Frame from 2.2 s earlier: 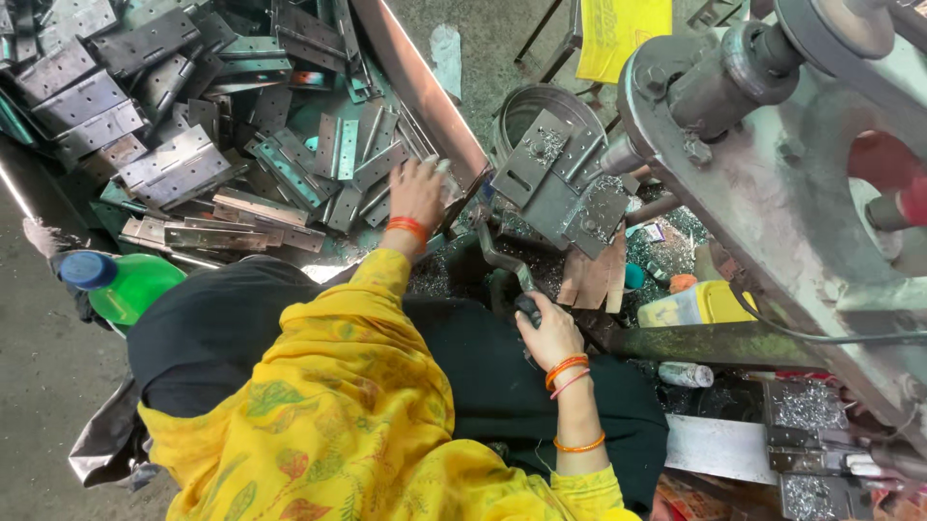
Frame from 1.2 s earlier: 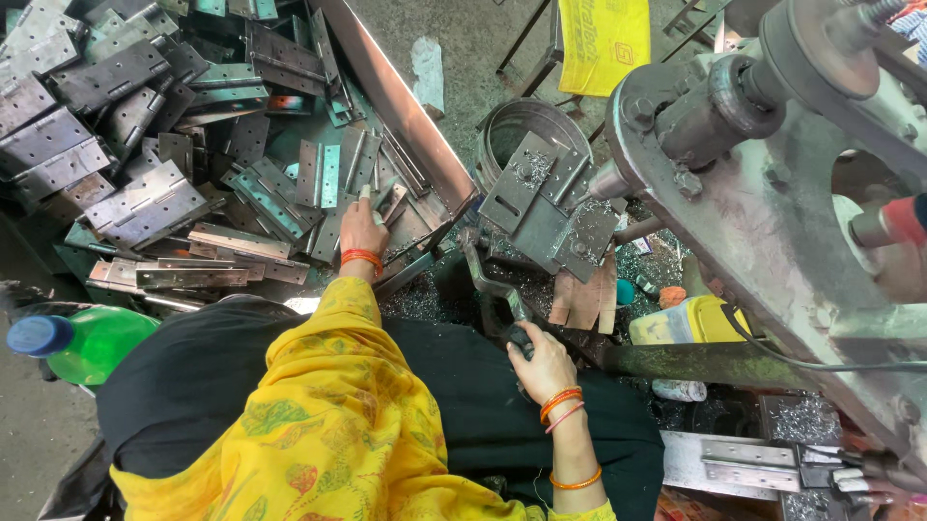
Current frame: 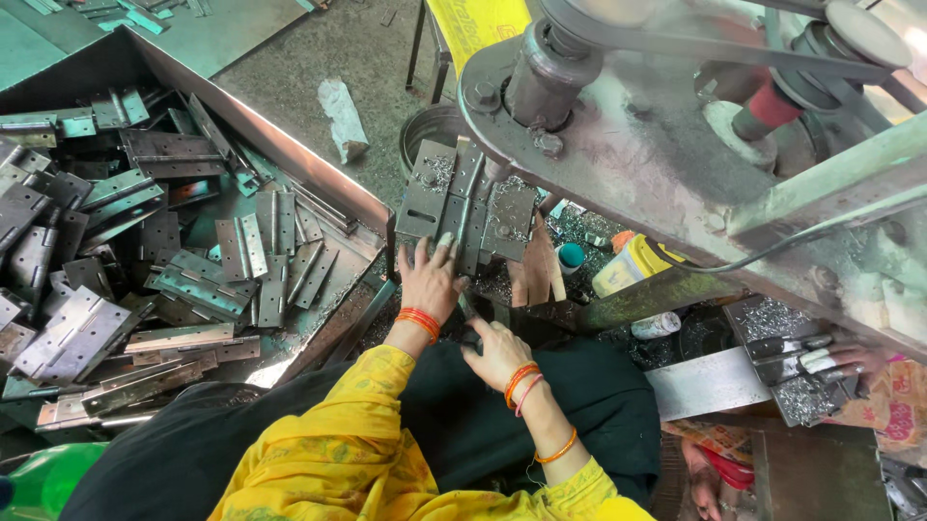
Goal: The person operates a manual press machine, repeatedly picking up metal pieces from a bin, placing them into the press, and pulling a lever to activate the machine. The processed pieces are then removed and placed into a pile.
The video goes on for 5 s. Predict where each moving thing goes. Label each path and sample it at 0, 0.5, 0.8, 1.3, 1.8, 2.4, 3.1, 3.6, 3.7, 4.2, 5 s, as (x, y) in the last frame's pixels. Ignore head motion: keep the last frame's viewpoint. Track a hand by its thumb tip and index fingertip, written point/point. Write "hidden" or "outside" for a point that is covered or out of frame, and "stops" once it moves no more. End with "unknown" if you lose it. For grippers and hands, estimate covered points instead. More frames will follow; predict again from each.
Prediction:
bent metal lever with black grip: (466, 308) (468, 333) (466, 310) (465, 332) (463, 327) (462, 312) (461, 316) (460, 325) (455, 328) (469, 316) (456, 311)
steel hinge: (456, 229) (469, 210) (468, 211) (468, 201) (473, 190) (473, 182) (468, 186) (457, 246) (455, 251) (499, 259) (457, 227)
left hand: (460, 283)/(450, 250) (452, 255)/(459, 224) (455, 250)/(456, 227) (459, 244)/(458, 225) (469, 229)/(469, 211) (467, 223)/(462, 205) (462, 233)/(457, 217) (443, 287)/(444, 272) (445, 287)/(447, 269) (465, 261)/(459, 245) (452, 266)/(447, 249)
right hand: (464, 350)/(470, 324) (462, 373)/(465, 343) (469, 357)/(473, 329) (463, 381)/(465, 352) (466, 377)/(470, 347) (470, 350)/(474, 326) (468, 359)/(473, 332) (461, 363)/(467, 337) (458, 362)/(467, 329) (519, 270)/(526, 255) (463, 351)/(466, 325)

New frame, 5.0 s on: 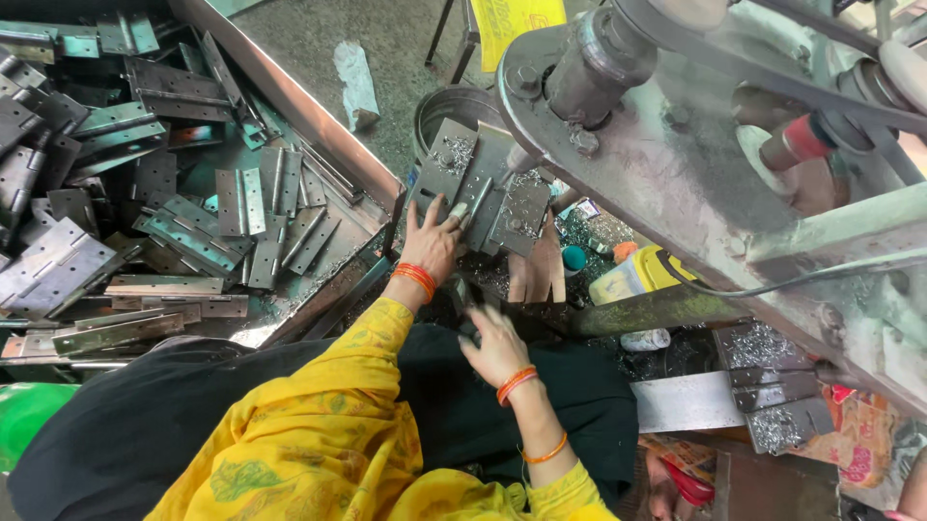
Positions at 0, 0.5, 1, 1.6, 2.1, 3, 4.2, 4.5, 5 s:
bent metal lever with black grip: (463, 294) (465, 298) (466, 315) (464, 314) (466, 290) (468, 302) (460, 285) (465, 284) (471, 289)
steel hinge: (475, 208) (475, 205) (485, 200) (487, 180) (489, 171) (499, 146) (498, 155) stops
left hand: (462, 247)/(459, 229) (461, 249)/(461, 223) (463, 240)/(474, 212) (476, 218)/(478, 198) (478, 210)/(479, 193) (485, 193)/(482, 174) (285, 225)/(265, 206) (271, 216)/(266, 210) (241, 233)/(211, 217)
right hand: (463, 335)/(470, 308) (459, 341)/(467, 313) (458, 359)/(463, 333) (458, 354)/(463, 325) (467, 329)/(472, 303) (458, 346)/(464, 317) (470, 321)/(476, 299) (472, 325)/(477, 303) (469, 330)/(474, 311)

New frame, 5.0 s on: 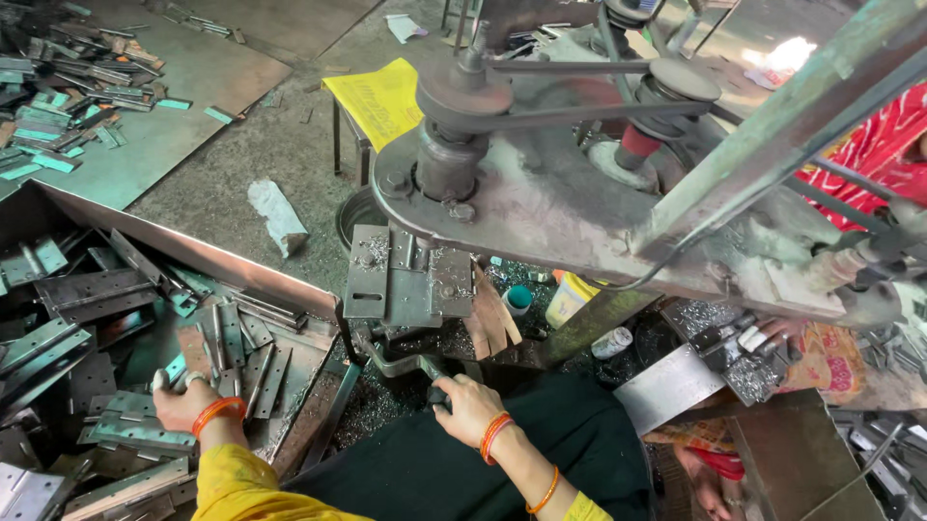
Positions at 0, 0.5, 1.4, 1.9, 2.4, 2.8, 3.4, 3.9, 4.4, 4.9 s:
bent metal lever with black grip: (427, 366) (431, 362) (430, 380) (429, 361) (427, 363) (430, 371) (429, 365) (432, 393) (430, 393) (424, 369)
steel hinge: (193, 356) (413, 285) (421, 275) (417, 276) (421, 268) (417, 271) (420, 276) (415, 278) (417, 261) (416, 260)
left hand: (193, 372)/(160, 365) (407, 332)/(405, 300) (409, 326)/(429, 299) (412, 326)/(427, 310) (426, 312)/(414, 297) (426, 313)/(416, 288) (421, 317)/(415, 298) (424, 312)/(413, 296) (417, 294)/(414, 273) (419, 297)/(417, 281)
right hand: (437, 407)/(438, 386) (435, 401)/(437, 379) (432, 424)/(435, 396) (429, 401)/(438, 374) (427, 403)/(439, 378) (435, 426)/(440, 396) (435, 404)/(443, 381) (433, 442)/(434, 408) (430, 441)/(432, 409) (432, 406)/(437, 382)

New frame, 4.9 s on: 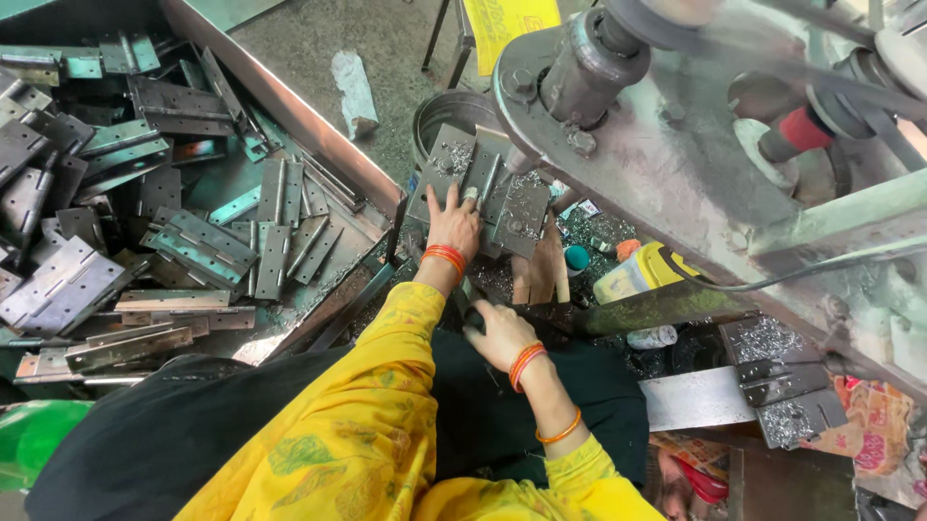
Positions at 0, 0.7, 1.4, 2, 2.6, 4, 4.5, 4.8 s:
bent metal lever with black grip: (468, 294) (467, 314) (468, 308) (465, 300) (466, 294) (480, 310) (466, 324) (469, 298)
steel hinge: (488, 179) (489, 173) (494, 157) (487, 166) (478, 223) (480, 216) (484, 208) (482, 195)
left hand: (475, 220)/(475, 204) (477, 222)/(474, 203) (479, 204)/(476, 190) (473, 213)/(466, 203) (442, 266)/(449, 244) (468, 261)/(464, 229) (464, 250)/(466, 225) (465, 235)/(468, 215)
right hand: (469, 331)/(477, 309) (461, 360)/(464, 333) (462, 360)/(466, 336) (462, 342)/(469, 317) (460, 331)/(470, 313) (477, 277)/(477, 252) (459, 367)/(464, 340) (472, 344)/(477, 315)

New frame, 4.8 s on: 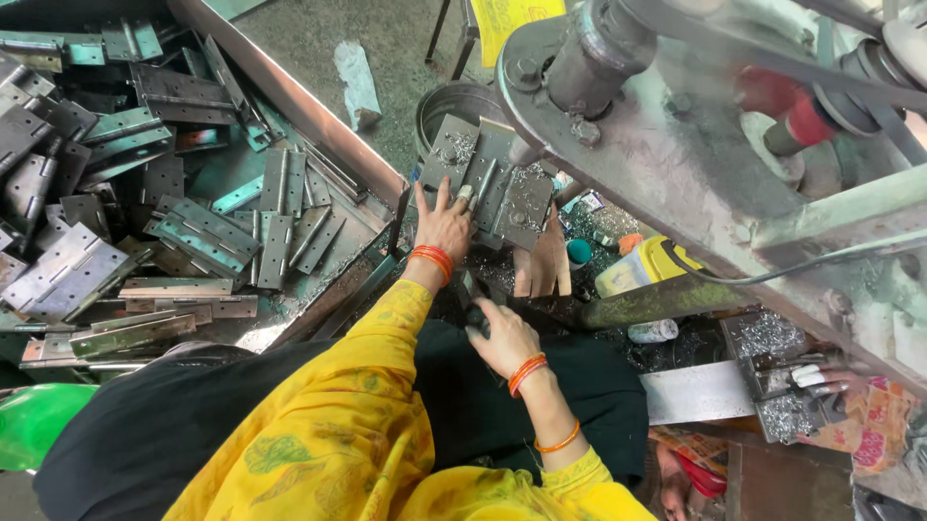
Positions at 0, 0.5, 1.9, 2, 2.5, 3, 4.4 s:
bent metal lever with black grip: (471, 289) (469, 307) (468, 310) (469, 295) (457, 281) (459, 282) (466, 294)
steel hinge: (484, 185) (486, 183) (497, 152) (495, 147) stops
steel hinge: (275, 252) (275, 252) (275, 252) (275, 252) (265, 248) (263, 243) (479, 192)
left hand: (466, 226)/(469, 207) (472, 219)/(473, 200) (482, 198)/(478, 182) (466, 202)/(465, 179) (302, 259)/(286, 237) (291, 255)/(280, 230) (480, 245)/(478, 209)
right hand: (473, 337)/(479, 307) (464, 352)/(473, 317) (462, 352)/(467, 323) (467, 339)/(474, 308) (471, 319)/(475, 295) (471, 319)/(475, 298) (460, 348)/(465, 316)

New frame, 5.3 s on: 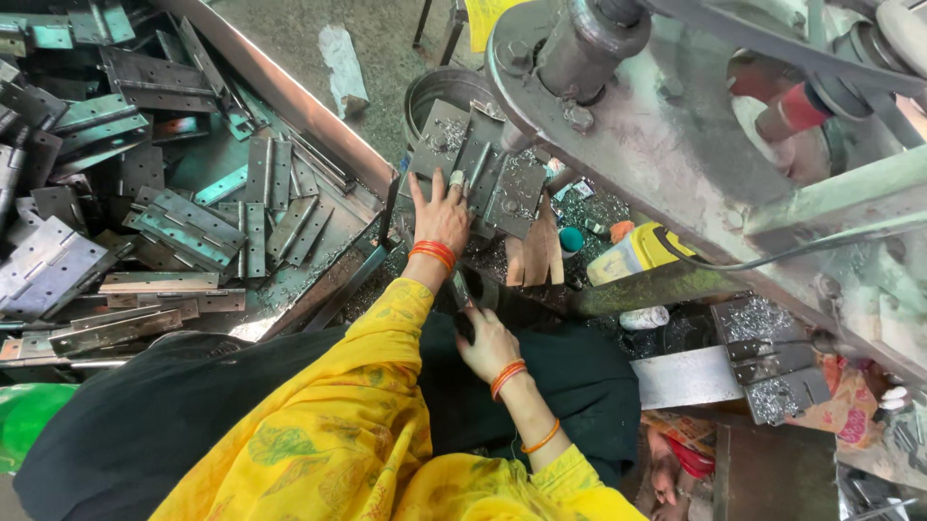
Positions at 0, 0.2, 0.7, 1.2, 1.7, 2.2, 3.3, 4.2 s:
steel hinge: (477, 172) (475, 171) (474, 166) (477, 159) (486, 151) (490, 129) (482, 162) (477, 246)
left hand: (465, 211)/(460, 190) (462, 208)/(458, 189) (462, 211)/(462, 187) (467, 199)/(469, 178) (470, 204)/(467, 186) (475, 181)/(472, 164) (467, 206)/(459, 183) (445, 239)/(441, 223)
right hand: (458, 335)/(466, 305) (459, 311)/(468, 287) (453, 348)/(458, 320) (448, 345)/(454, 319) (464, 319)/(472, 292) (449, 348)/(454, 320) (456, 321)/(467, 293) (480, 286)/(493, 261)

